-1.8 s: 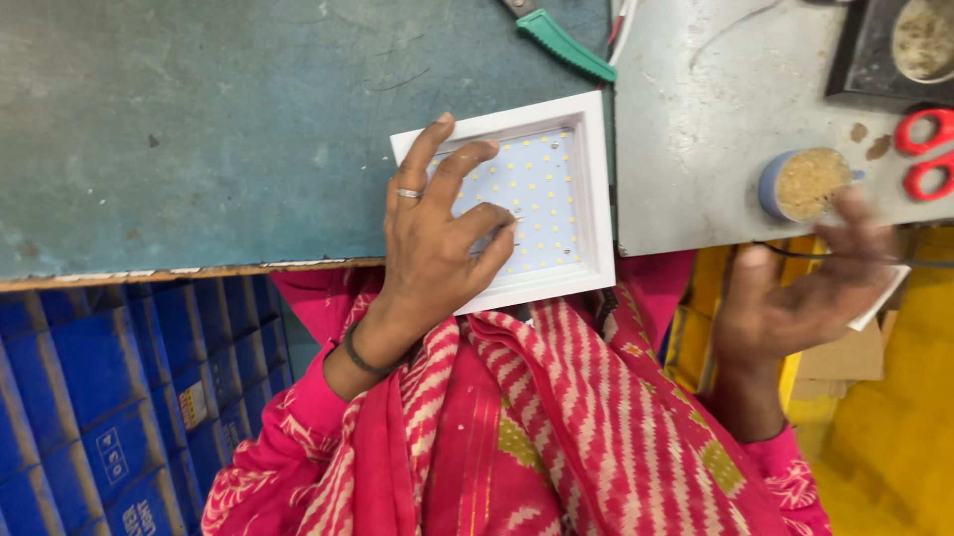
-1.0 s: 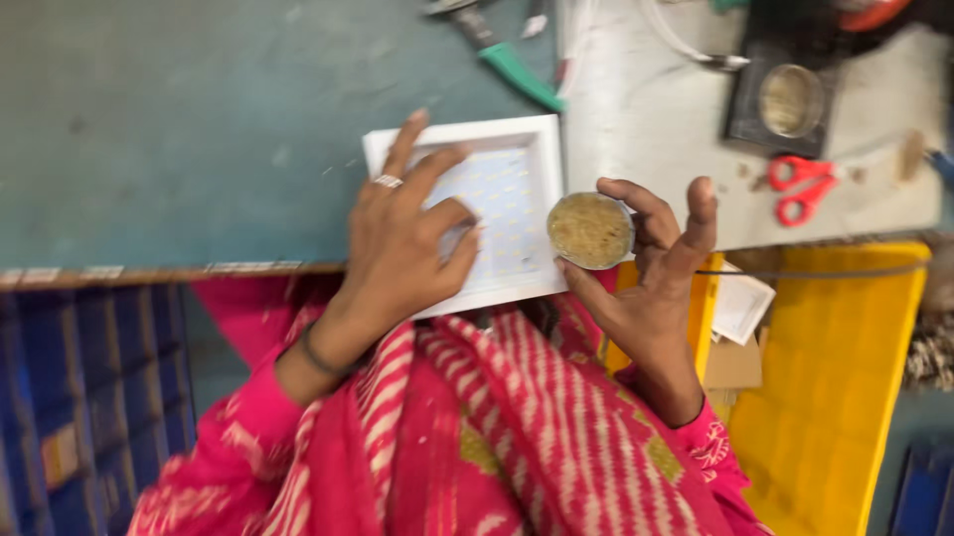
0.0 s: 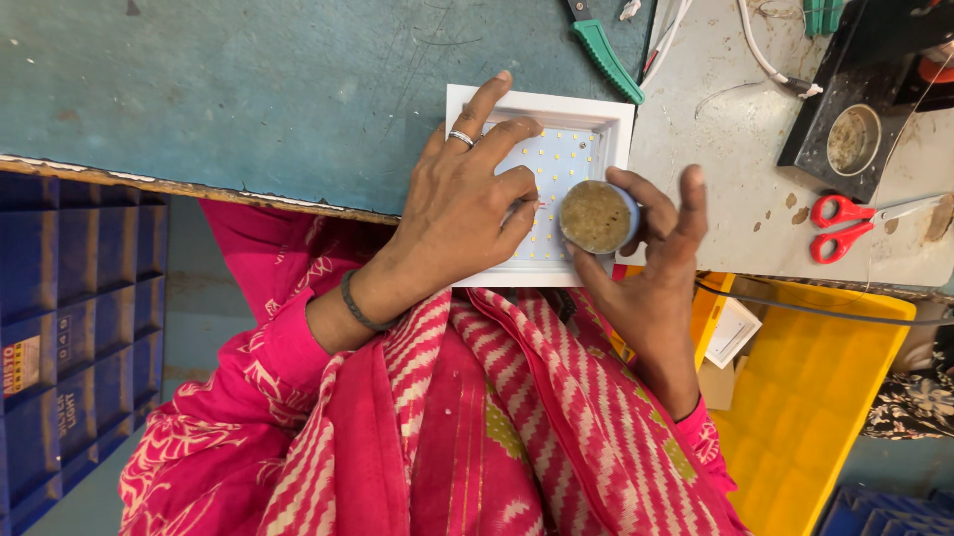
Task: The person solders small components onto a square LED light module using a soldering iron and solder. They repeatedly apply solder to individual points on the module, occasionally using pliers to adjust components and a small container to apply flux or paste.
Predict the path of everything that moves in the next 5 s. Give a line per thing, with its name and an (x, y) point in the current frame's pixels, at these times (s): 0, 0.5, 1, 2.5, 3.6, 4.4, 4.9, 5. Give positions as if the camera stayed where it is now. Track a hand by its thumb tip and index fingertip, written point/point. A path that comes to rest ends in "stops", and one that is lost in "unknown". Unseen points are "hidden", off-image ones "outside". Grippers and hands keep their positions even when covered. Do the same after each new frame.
white square LED module: (535, 186) (531, 186) (528, 185) (536, 184) (539, 181) (523, 180) (484, 87) (455, 33)
small round blue flux container: (598, 216) (746, 200) (754, 183) stops
blue-handled soldering iron: outside outside outside (687, 291) (699, 286) (738, 286) (780, 275) (798, 280)
left hand: (529, 207)/(516, 202) (524, 192)/(504, 198) (540, 194)/(531, 193) (515, 198)/(505, 190) (517, 198)/(507, 190) (482, 197)/(480, 157) outside outside
right hand: (578, 247)/(703, 179) (706, 221)/(871, 198) outside (666, 278)/(680, 274) (696, 280)/(706, 273) (748, 275)/(751, 273) (786, 267)/(787, 265) (807, 278)/(811, 272)

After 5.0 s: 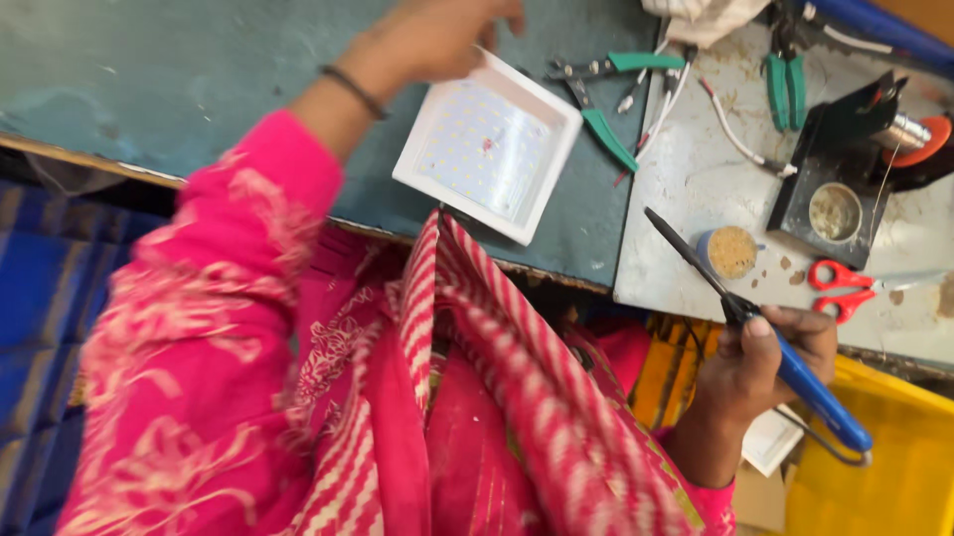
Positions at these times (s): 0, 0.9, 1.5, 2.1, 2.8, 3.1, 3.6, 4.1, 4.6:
white square LED module: (487, 146) (589, 206) (564, 156) (539, 205) (538, 244) (538, 227) (544, 244) (554, 238) (557, 236)
small round blue flux container: (727, 252) (727, 252) (727, 252) (727, 252) (727, 252) (727, 252) (718, 247) (604, 265) (573, 262)
blue-handled soldering iron: (757, 328) (628, 262) (658, 255) (636, 217) (646, 248) (667, 255) (766, 274) (677, 264) (636, 251)
left hand: (477, 68)/(512, 34) (451, 265)/(444, 251) (499, 148)/(538, 128) (526, 227)/(542, 210) (531, 235)/(542, 214) (561, 246)/(560, 236) (551, 256)/(544, 241) (531, 256)/(531, 247) (532, 257)/(527, 247)
right hand: (765, 327)/(771, 325) (563, 294)/(610, 262) (588, 264)/(647, 238) (584, 243)/(626, 206) (588, 268)/(626, 251) (610, 267)/(658, 254) (686, 260)/(764, 254) (587, 299)/(656, 274) (561, 293)/(612, 264)

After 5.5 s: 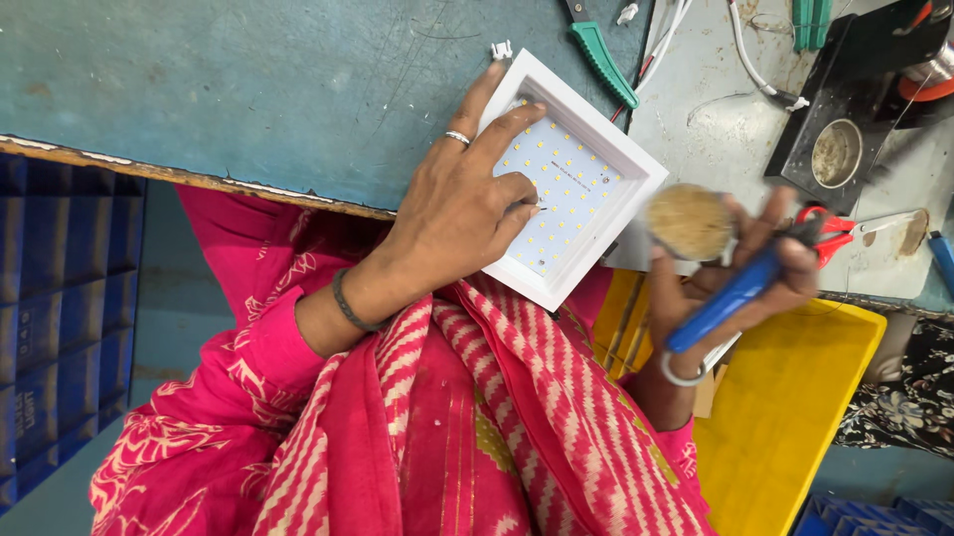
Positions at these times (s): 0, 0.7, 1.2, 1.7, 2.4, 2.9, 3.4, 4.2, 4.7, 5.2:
small round blue flux container: (689, 222) (744, 225) stops
blue-handled soldering iron: (775, 261) (802, 281) (673, 308) (680, 306) (681, 307) (672, 307) (667, 304) (668, 316) (673, 313) (672, 301)
right hand: (654, 246)/(767, 253) (784, 327)/(839, 274) (682, 313)/(692, 304) (694, 309)/(700, 299) (692, 310)/(703, 302) (679, 309)/(689, 301) (666, 300)/(681, 300) (672, 315)/(683, 312) (681, 312)/(690, 306) (674, 297)/(686, 294)

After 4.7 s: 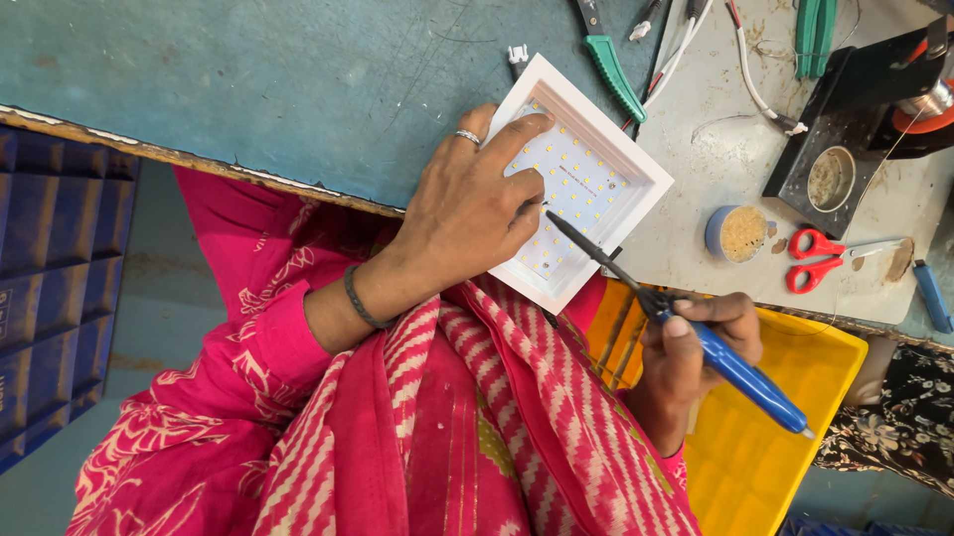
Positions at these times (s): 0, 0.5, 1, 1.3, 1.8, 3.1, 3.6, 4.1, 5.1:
white square LED module: (553, 185) (550, 187) (549, 186) (549, 188) outside hidden hidden hidden hidden
white square LED module: hidden hidden hidden hidden hidden hidden hidden outside (401, 309)
blue-handled soldering iron: (675, 320) (675, 309) (687, 313) (691, 316) (786, 321) (678, 267) (672, 263) (663, 269) (679, 271)
left hand: (535, 206)/(527, 194) (534, 207)/(527, 198) (533, 209)/(528, 195) (527, 205)/(533, 179) outside unknown
right hand: (684, 319)/(692, 314) (677, 304)/(689, 302) (696, 310)/(706, 308) (704, 312)/(713, 308) (765, 297)/(755, 287) (632, 289)/(669, 263) (628, 292)/(658, 266) (619, 294)/(653, 264) (649, 310)/(674, 275)

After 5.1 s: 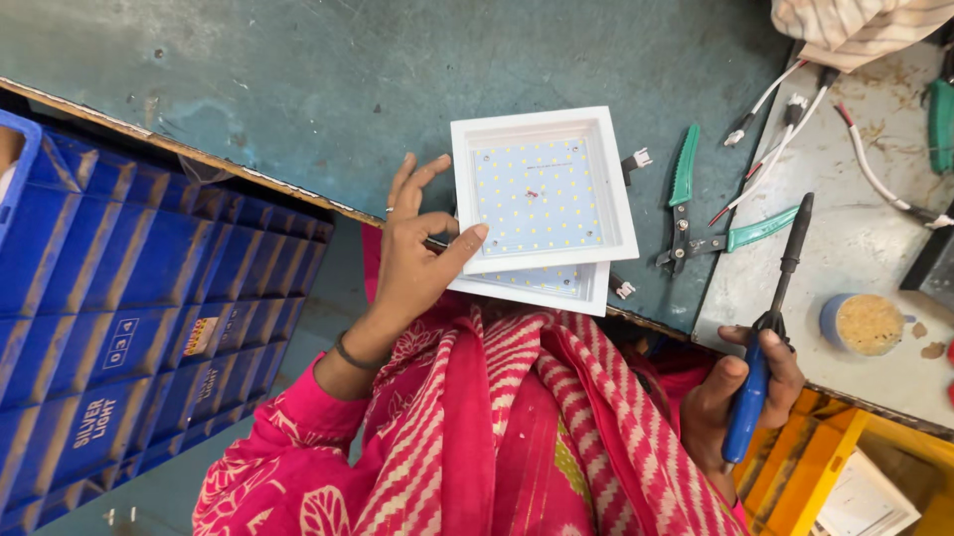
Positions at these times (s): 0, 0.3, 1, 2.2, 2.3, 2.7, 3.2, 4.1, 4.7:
white square LED module: (543, 189) (554, 184) (556, 148) (482, 121) stops
white square LED module: (534, 268) (535, 262) (535, 262) (581, 246) (595, 251) (619, 250) (655, 249) (647, 250) (596, 256)
small round blue flux container: (862, 323) (862, 323) (862, 323) (862, 323) (862, 323) (862, 323) (862, 323) (809, 296) (683, 275)
blue-handled soldering iron: (768, 333) (761, 338) (749, 339) (663, 271) (680, 277) (693, 279) (741, 301) (912, 325) (777, 263)
left hand: (483, 237)/(456, 247) (491, 219)/(465, 230) (509, 111)/(509, 70) (546, 267)/(547, 257) (561, 266)/(552, 258) (591, 276)/(576, 267) (615, 278)/(607, 269) (611, 261)/(601, 251) (610, 259)/(605, 253)
right hand: (736, 363)/(765, 341) (730, 369)/(764, 346) (720, 372)/(752, 349) (613, 309)/(635, 281) (627, 312)/(654, 289) (636, 317)/(669, 290) (676, 323)/(722, 306) (765, 308)/(877, 317) (658, 297)/(752, 267)

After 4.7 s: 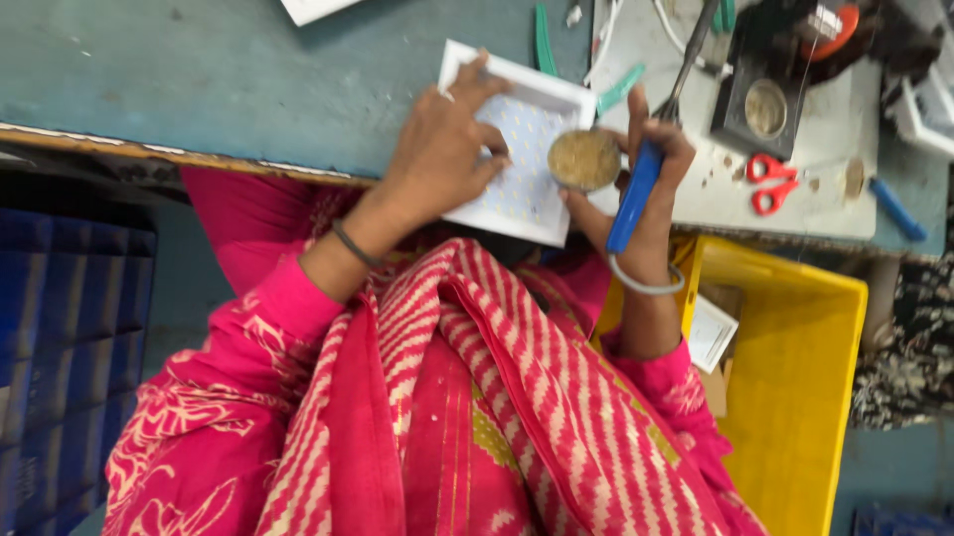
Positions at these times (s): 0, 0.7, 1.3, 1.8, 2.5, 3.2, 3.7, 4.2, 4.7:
white square LED module: (507, 144) (519, 160) (519, 162) (520, 167) stops
small round blue flux container: (584, 159) (546, 173) (614, 165) (617, 179) (545, 181) (706, 184) stops
blue-handled soldering iron: (662, 127) (619, 146) (694, 167) (693, 179) (591, 157) (777, 198) (772, 205) (707, 245) (643, 240)
left hand: (507, 165)/(500, 158) (509, 179)/(498, 174) (509, 176)/(495, 174) (517, 173)/(507, 170) (509, 174)/(513, 162) (505, 174)/(499, 173) (501, 175)/(494, 178) stops
right hand: (562, 191)/(643, 135) (537, 214)/(598, 160) (592, 202)/(680, 169) (594, 222)/(674, 189) (553, 220)/(574, 178) (680, 197)/(758, 196) (692, 202)/(762, 196) (732, 261)/(734, 231) (648, 233)/(640, 222)

